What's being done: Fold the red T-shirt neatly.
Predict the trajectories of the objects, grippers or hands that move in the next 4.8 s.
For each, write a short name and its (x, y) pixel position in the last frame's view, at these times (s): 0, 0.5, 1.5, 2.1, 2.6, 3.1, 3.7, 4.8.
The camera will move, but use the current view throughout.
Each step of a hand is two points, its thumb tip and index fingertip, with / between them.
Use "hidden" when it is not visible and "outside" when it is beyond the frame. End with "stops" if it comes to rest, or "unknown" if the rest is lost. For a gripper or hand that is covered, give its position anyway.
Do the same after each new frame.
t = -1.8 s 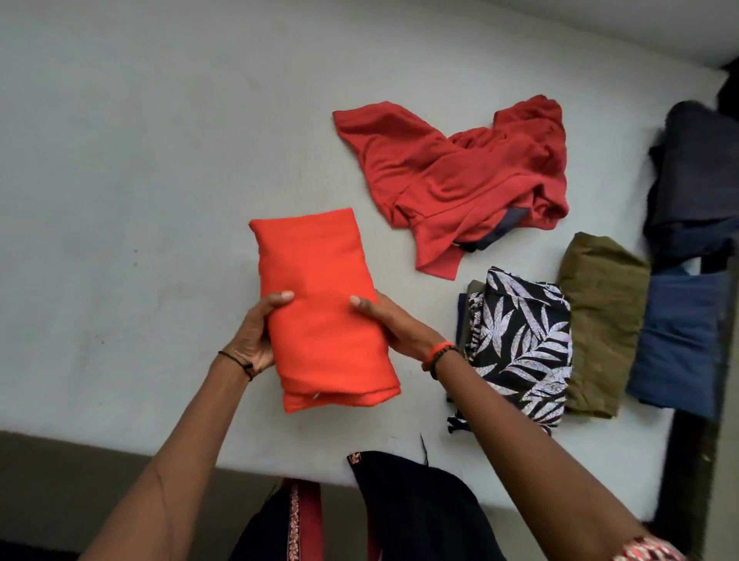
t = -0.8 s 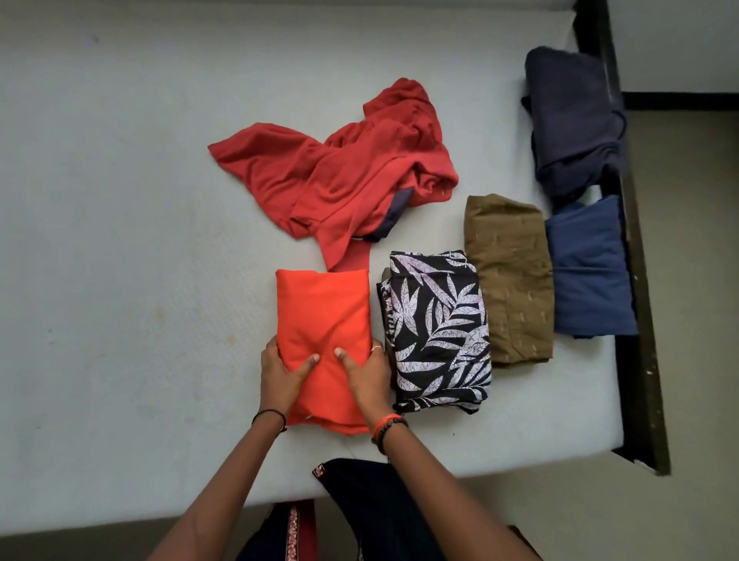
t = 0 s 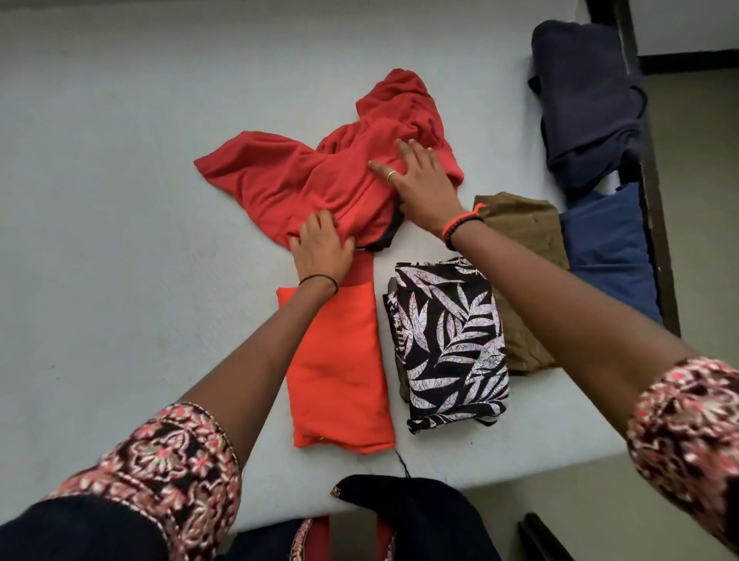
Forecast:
left hand: (350, 234)/(327, 221) (298, 150)/(291, 150) unknown
right hand: (407, 184)/(376, 155) (414, 164)/(410, 145) unknown

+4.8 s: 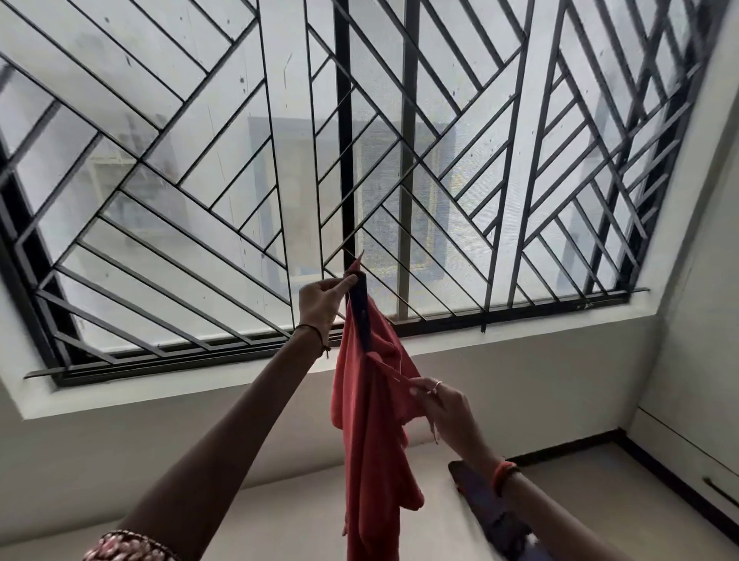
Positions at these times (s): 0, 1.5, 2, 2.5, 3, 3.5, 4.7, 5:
red collared T-shirt: (374, 422) (412, 440) (403, 440) (396, 432) (406, 440) (388, 447) (409, 436) (397, 440)
left hand: (355, 277)/(351, 280) (389, 317)/(390, 320) (374, 310)/(376, 317) (389, 303)/(390, 308) (384, 314)/(387, 319) (391, 313)/(386, 306) (392, 304)/(392, 300) (389, 303)/(390, 306)
right hand: (413, 394)/(407, 386) (404, 308)/(400, 303) (403, 317)/(393, 314) (397, 286)/(390, 298) (393, 305)/(385, 311) (396, 313)/(389, 307) (400, 293)/(398, 290) (408, 297)/(421, 298)

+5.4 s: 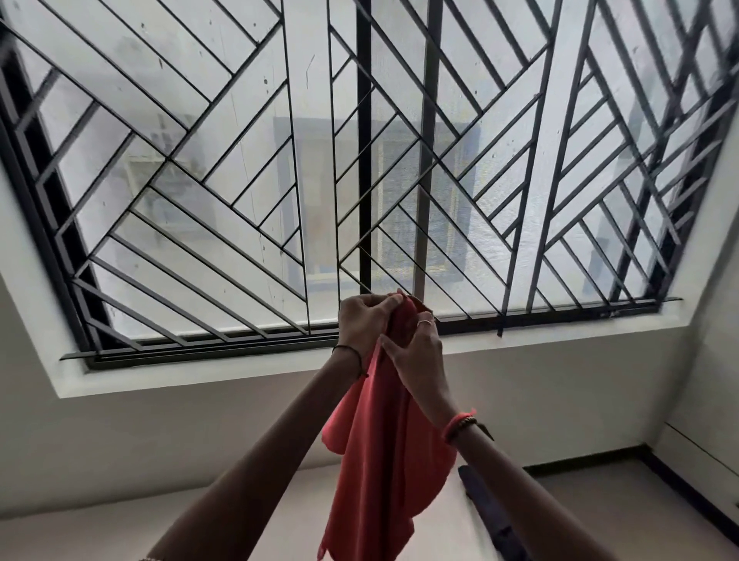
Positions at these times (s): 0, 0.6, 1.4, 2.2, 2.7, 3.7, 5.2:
red collared T-shirt: (386, 440) (383, 441) (393, 443) (391, 464) (383, 485) (381, 494) (399, 457)
left hand: (400, 297)/(397, 303) (389, 295)/(386, 306) (398, 338)/(399, 328) (384, 376)/(386, 375) (378, 379)/(379, 377) (385, 379)/(387, 383) (420, 370)/(416, 361)
right hand: (377, 337)/(404, 322) (396, 338)/(392, 335) (398, 346)/(396, 339) (394, 379)/(396, 375) (393, 375)/(394, 369) (386, 390)/(388, 377) (427, 370)/(435, 364)

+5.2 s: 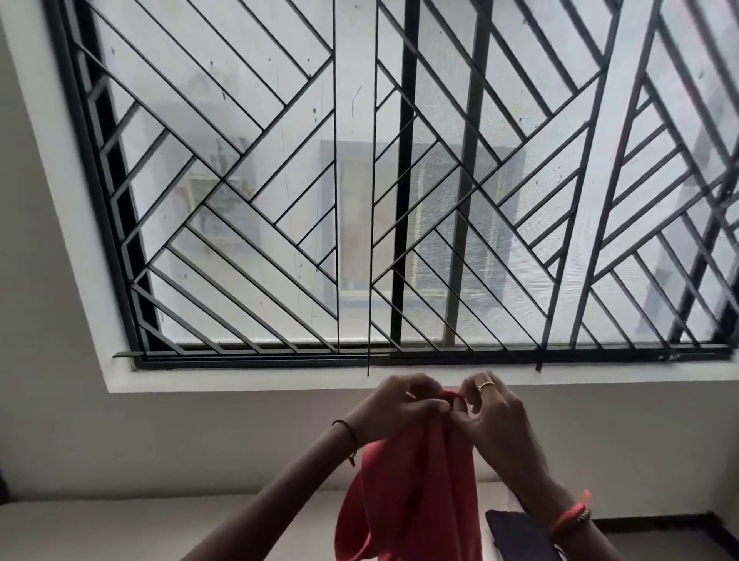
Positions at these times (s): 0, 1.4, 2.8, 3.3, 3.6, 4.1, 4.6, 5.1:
red collared T-shirt: (418, 497) (418, 520) (370, 513) (366, 504) (385, 514) (400, 521) (385, 524) (385, 525)
left hand: (446, 406)/(443, 395) (367, 404)/(378, 404) (317, 373)/(317, 372) (306, 414)/(321, 412) (318, 432)/(340, 437) (347, 487)/(350, 489) (337, 466)/(361, 473) (371, 490)/(359, 501)
right hand: (454, 406)/(462, 401) (451, 427)/(467, 434) (409, 379)/(405, 378) (412, 378)/(403, 378) (402, 368)/(399, 373) (419, 367)/(426, 370) (422, 368)/(423, 372) (405, 367)/(410, 370)

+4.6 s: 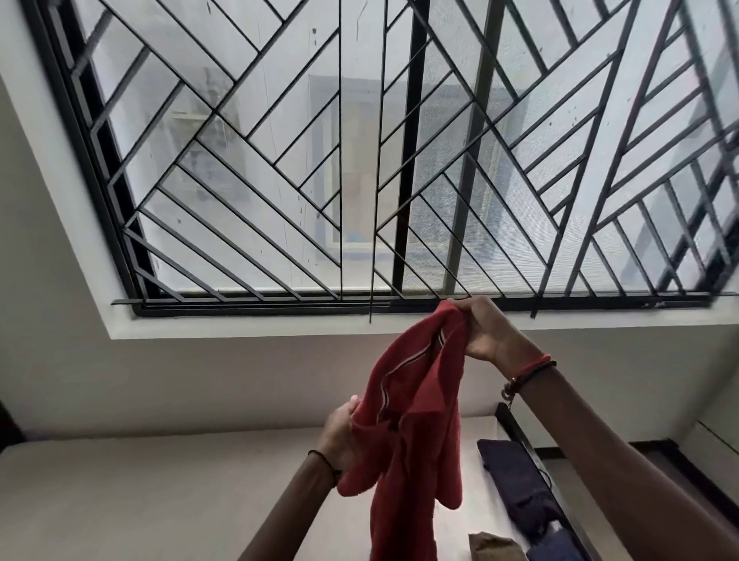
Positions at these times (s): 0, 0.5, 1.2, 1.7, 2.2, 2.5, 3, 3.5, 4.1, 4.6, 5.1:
red collared T-shirt: (410, 445) (409, 446) (415, 444) (409, 449) (410, 445) (401, 439) (371, 430) (382, 438) (379, 457) (373, 441) (400, 461)
left hand: (359, 397)/(384, 403) (393, 417)/(381, 428) (370, 423)/(388, 414) (359, 399)/(369, 409) (371, 327)/(375, 338) (372, 298)/(378, 316) (363, 296)/(373, 309) (324, 303)/(333, 316) (345, 314)/(354, 328) (377, 305)/(385, 322) (361, 333)/(361, 329)
right hand: (443, 306)/(447, 310) (427, 305)/(434, 307) (440, 305)/(447, 307) (436, 300)/(440, 299) (446, 281)/(436, 308) (446, 353)/(423, 325) (421, 368)/(428, 382) (434, 368)/(429, 364) (433, 383)/(431, 385) (378, 354)/(380, 333) (404, 333)/(401, 326)

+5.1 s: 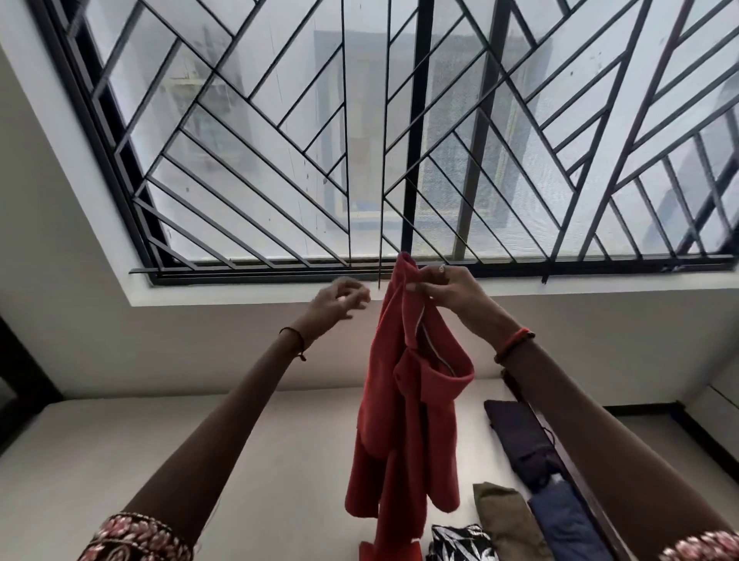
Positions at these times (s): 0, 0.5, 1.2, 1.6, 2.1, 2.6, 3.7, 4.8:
red collared T-shirt: (404, 411) (410, 387) (366, 334) (364, 335) (395, 357) (418, 366) (420, 361) (414, 384)
left hand: (366, 292)/(366, 289) (370, 272)/(369, 277) (377, 181)/(394, 180) (357, 166)/(374, 163) (287, 240)/(298, 243) (368, 319)/(349, 349) (374, 262)/(380, 259) (399, 285)/(406, 279)
right hand: (408, 292)/(406, 285) (447, 262)/(451, 261) (442, 300)/(433, 285) (390, 370)/(395, 351) (472, 280)/(468, 272) (472, 246)/(466, 237) (486, 231)/(484, 234) (411, 274)/(420, 285)

